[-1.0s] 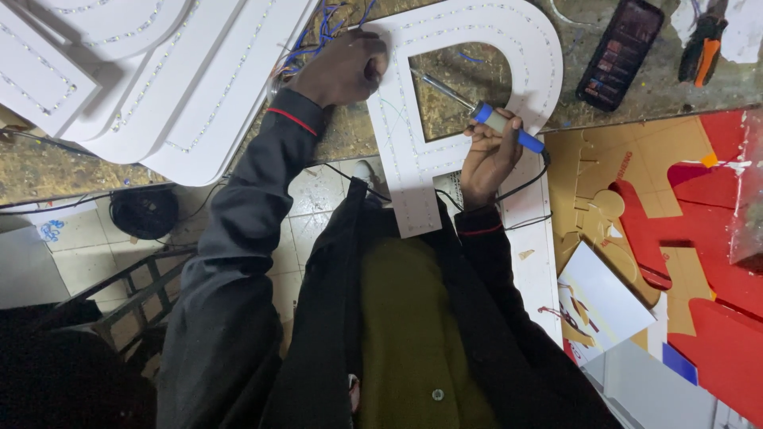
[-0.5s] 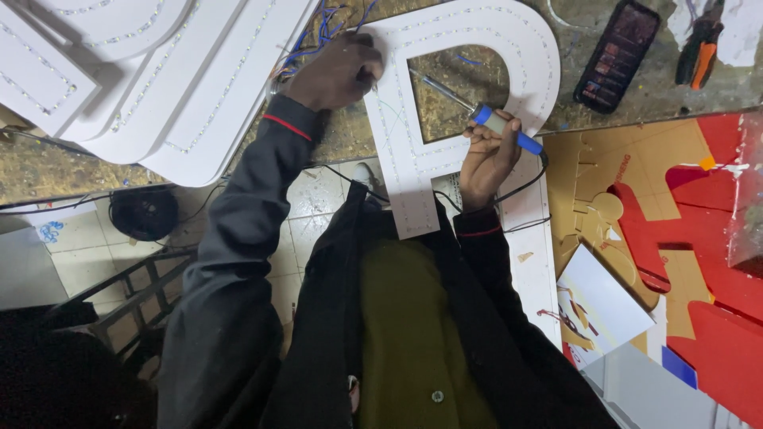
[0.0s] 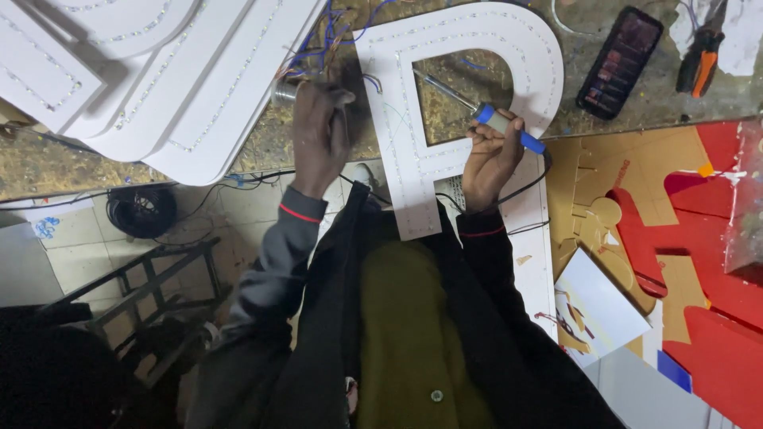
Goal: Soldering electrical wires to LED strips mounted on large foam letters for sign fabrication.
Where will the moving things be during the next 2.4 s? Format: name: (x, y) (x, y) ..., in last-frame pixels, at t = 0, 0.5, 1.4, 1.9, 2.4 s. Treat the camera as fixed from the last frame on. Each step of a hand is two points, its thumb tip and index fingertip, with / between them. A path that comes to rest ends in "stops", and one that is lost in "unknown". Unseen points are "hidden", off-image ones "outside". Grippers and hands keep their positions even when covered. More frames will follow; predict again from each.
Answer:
white foam letter P with LED strips: (441, 158) (444, 156) (477, 63) outside outside
blue and grey soldering iron: (491, 117) (488, 116) (564, 56) outside outside
left hand: (333, 106)/(351, 99) (400, 170)/(397, 171) (409, 62)/(418, 57) outside outside
right hand: (523, 123)/(501, 111) (522, 122)/(499, 112) (579, 104)/(585, 65) (603, 50)/(625, 11) (616, 24)/outside

